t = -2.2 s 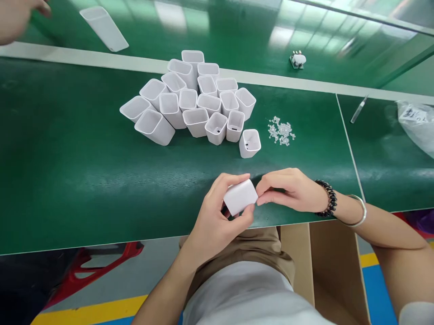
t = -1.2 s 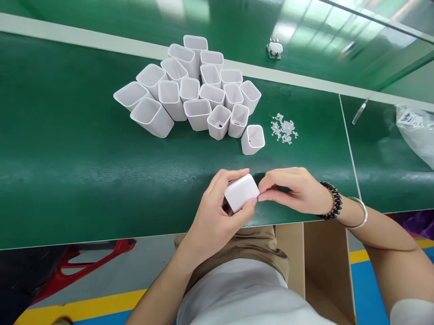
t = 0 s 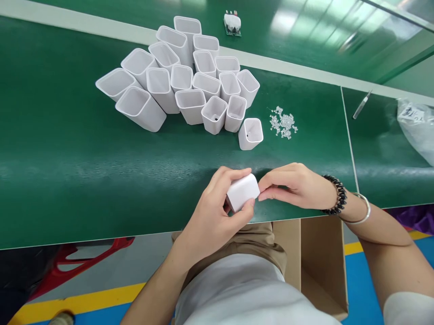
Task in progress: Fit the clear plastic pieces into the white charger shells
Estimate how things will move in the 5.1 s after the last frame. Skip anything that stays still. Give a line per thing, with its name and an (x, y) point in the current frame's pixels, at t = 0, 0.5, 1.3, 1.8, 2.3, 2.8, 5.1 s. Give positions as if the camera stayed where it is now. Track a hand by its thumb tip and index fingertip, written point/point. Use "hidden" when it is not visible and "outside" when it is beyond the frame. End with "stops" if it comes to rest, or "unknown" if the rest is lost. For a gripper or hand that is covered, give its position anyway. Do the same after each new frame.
white charger shell: (243, 191) (244, 192) (239, 196) (240, 196) (238, 196) (237, 194) (248, 239)
right hand: (261, 195)/(260, 199) (259, 196)/(261, 199) (260, 203)/(260, 205) (260, 201)/(261, 205) (259, 202)/(261, 206) (258, 201)/(262, 206) (236, 238)/(249, 232)

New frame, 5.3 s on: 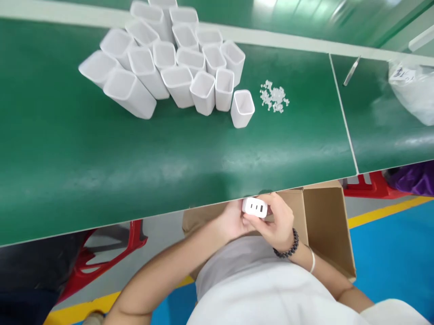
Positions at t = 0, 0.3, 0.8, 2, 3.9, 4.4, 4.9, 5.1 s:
white charger shell: (255, 207) (259, 227) outside outside stops
left hand: (258, 197)/(257, 205) (270, 227)/(258, 228) (232, 172)/(236, 164) (169, 183)/(156, 181) (249, 140)/(238, 134) unknown
right hand: (245, 220)/(254, 209) (267, 242)/(258, 226) (256, 21)/outside (249, 131)/(245, 116) unknown

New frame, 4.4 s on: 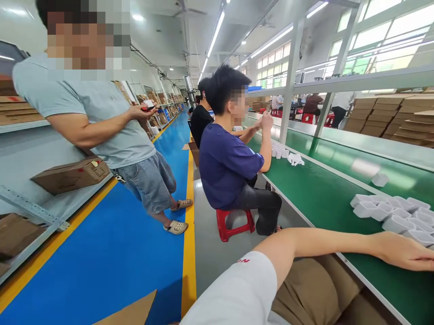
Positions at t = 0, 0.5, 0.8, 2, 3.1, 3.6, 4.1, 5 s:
white charger shell: (420, 238) (420, 238) (420, 238) outside outside outside outside outside

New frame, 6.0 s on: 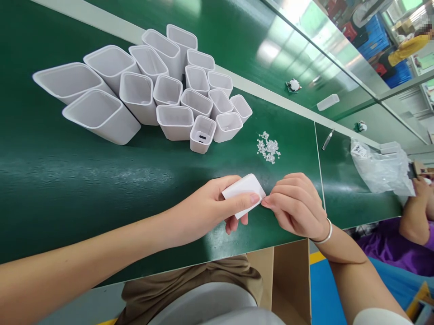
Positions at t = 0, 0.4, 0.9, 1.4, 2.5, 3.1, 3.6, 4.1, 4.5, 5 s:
white charger shell: (243, 195) (243, 194) (249, 195) (243, 194) (243, 194) (243, 194) (253, 197) (337, 92) (332, 105) (338, 95)
white charger shell: (203, 134) (203, 134) (203, 134) (203, 134) (203, 134) (203, 134) (203, 134) (203, 134) (202, 131) (242, 178)
left hand: (261, 206)/(253, 204) (265, 201)/(248, 205) (266, 203)/(245, 209) (263, 201)/(243, 208) (261, 200)/(246, 208) (260, 198)/(244, 206) (264, 198)/(245, 204) (244, 198)/(250, 189) (208, 149)/(204, 139) (241, 190)/(233, 195)
right hand: (270, 200)/(266, 204) (263, 201)/(269, 196) (269, 206)/(269, 216) (262, 202)/(269, 214) (263, 202)/(266, 213) (261, 200)/(265, 213) (263, 201)/(261, 202) (317, 106)/(336, 89) (323, 109)/(343, 99) (283, 155)/(283, 157)

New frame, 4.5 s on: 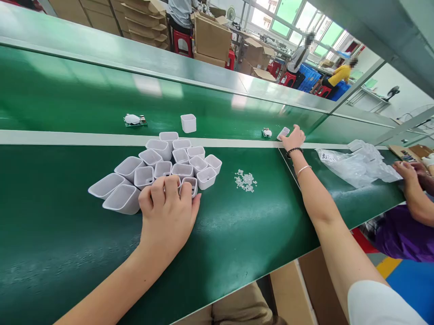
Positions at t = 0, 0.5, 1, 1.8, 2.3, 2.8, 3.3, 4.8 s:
white charger shell: (189, 187) (225, 212) (221, 211) (219, 210) (220, 211) (220, 211) (220, 211) (229, 223)
left hand: (196, 198)/(192, 192) (226, 222)/(221, 227) (222, 216)/(225, 200) (225, 215)/(220, 203) (224, 216)/(220, 203) (225, 216)/(221, 203) (227, 216)/(222, 205) (232, 228)/(230, 217)
right hand: (281, 137)/(291, 127) (259, 182)/(260, 183) (256, 183)/(257, 186) (246, 203)/(246, 210) (244, 207)/(245, 210) (245, 206)/(241, 209) (243, 203)/(242, 208) (243, 218)/(239, 222)

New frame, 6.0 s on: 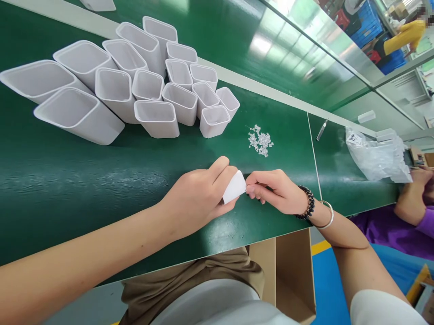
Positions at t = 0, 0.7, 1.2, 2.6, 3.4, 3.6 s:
white charger shell: (233, 187) (232, 187) (234, 186) (240, 188) (269, 48) (257, 50)
left hand: (231, 190)/(232, 180) (230, 190)/(231, 178) (232, 191)/(234, 178) (233, 194)/(250, 182) (229, 183)/(240, 180) (216, 157)/(227, 138)
right hand: (248, 189)/(252, 199) (247, 188)/(250, 198) (247, 189)/(250, 195) (237, 193)/(233, 177) (259, 60)/(271, 40) (245, 56)/(257, 43)

